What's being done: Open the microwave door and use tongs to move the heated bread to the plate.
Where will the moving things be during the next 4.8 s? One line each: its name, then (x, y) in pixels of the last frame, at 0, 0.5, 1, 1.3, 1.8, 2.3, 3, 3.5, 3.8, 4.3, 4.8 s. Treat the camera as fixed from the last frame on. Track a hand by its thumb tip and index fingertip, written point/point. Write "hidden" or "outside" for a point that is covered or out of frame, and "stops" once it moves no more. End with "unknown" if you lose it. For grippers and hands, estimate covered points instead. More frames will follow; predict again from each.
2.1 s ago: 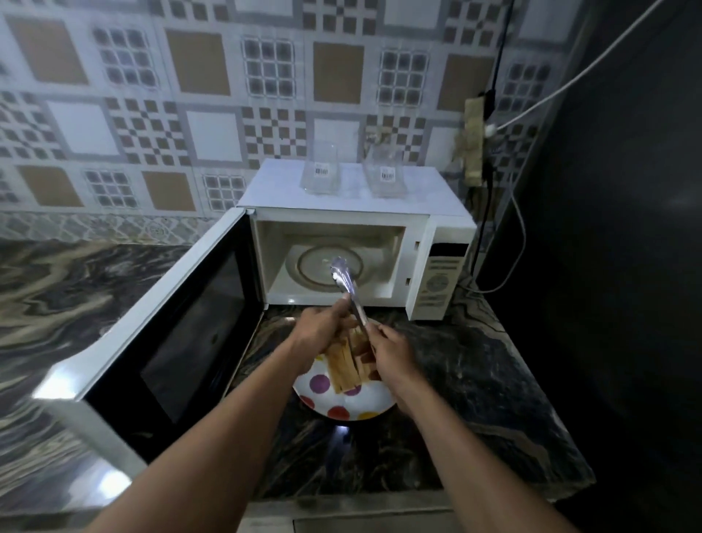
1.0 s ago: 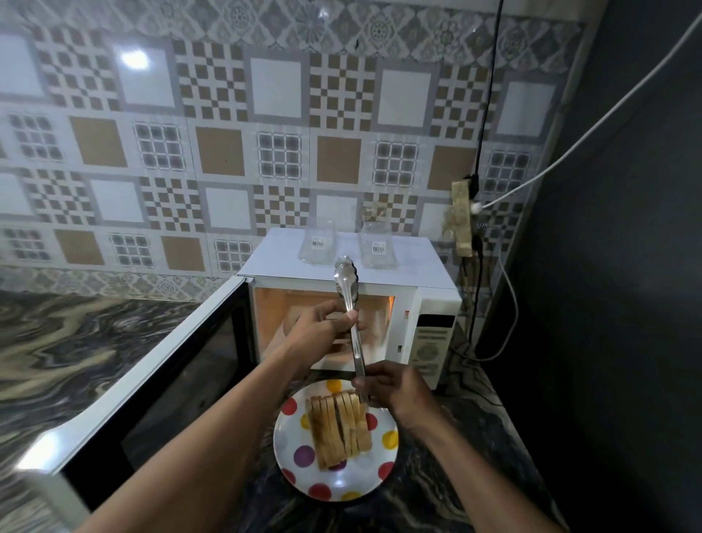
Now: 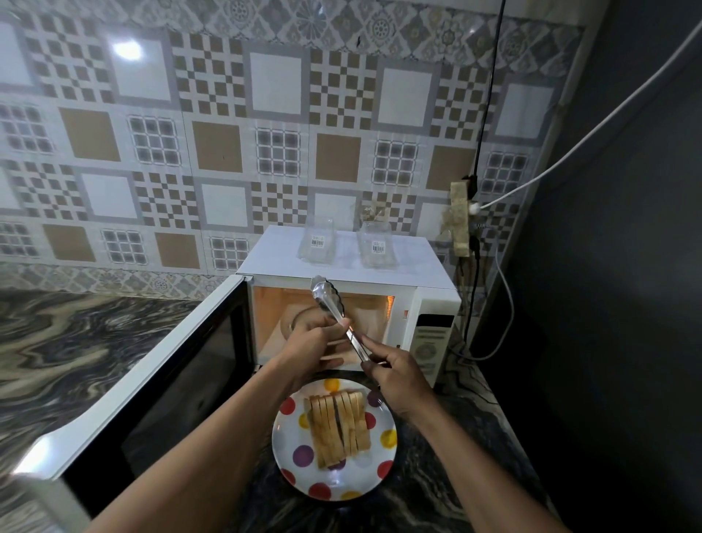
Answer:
metal tongs: (349, 332) (340, 341) (323, 371) (305, 406) (298, 449) (288, 437) stops
polka-dot plate with bread slices: (335, 438) (335, 438) (335, 438) (335, 438) (335, 438) (330, 439) (335, 431) (342, 422) (338, 433) (346, 476) outside
left hand: (348, 323)/(352, 327) (337, 331)/(331, 317) (323, 346)/(318, 342) (310, 378)/(301, 374) (316, 416)/(300, 410) (282, 428)/(274, 416) (285, 422)/(284, 404) (291, 407)/(305, 382) (285, 422)/(296, 386) (274, 483)/(288, 427) outside
right hand: (364, 360)/(351, 332) (355, 370)/(349, 358) (360, 373)/(353, 382) (376, 398)/(385, 379) (381, 436)/(383, 401) (378, 425)/(384, 400) (379, 428)/(385, 400) (385, 432)/(389, 390) (385, 446)/(388, 398) (410, 497)/(405, 435) outside

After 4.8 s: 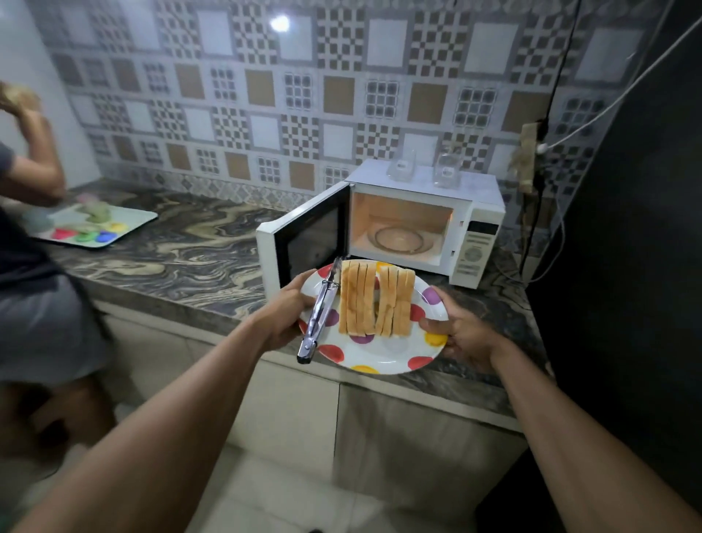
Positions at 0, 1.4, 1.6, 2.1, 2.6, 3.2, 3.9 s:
polka-dot plate with bread slices: (373, 316) (126, 289) (139, 280) (177, 255) (219, 256) (243, 266) (246, 275)
left hand: (318, 309)/(329, 275) (57, 293)/(80, 259) (74, 283)/(100, 249) (137, 248)/(152, 225) (182, 248)/(199, 228) (213, 252)/(222, 246) (221, 258)/(222, 249)
right hand: (412, 325)/(413, 291) (174, 288)/(181, 263) (177, 282)/(186, 260) (203, 260)/(211, 243) (242, 262)/(252, 246) (262, 266)/(278, 257) (261, 268)/(279, 263)

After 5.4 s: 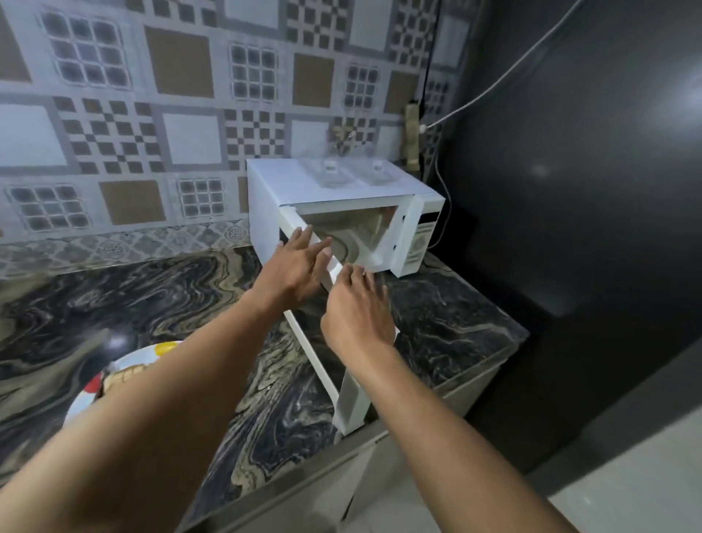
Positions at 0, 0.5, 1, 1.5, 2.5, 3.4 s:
white microwave door with dark window: (318, 319) (372, 286) (371, 261) (362, 244) (365, 239) (370, 234)
left hand: (326, 250)/(328, 237) (382, 232)/(366, 218) (398, 216)/(369, 196) (396, 205)/(361, 187) (383, 204)/(365, 197) (386, 208)/(366, 185)
right hand: (335, 302)/(353, 256) (408, 269)/(408, 231) (415, 229)/(410, 205) (403, 207)/(401, 188) (393, 198)/(391, 196) (404, 208)/(399, 202)

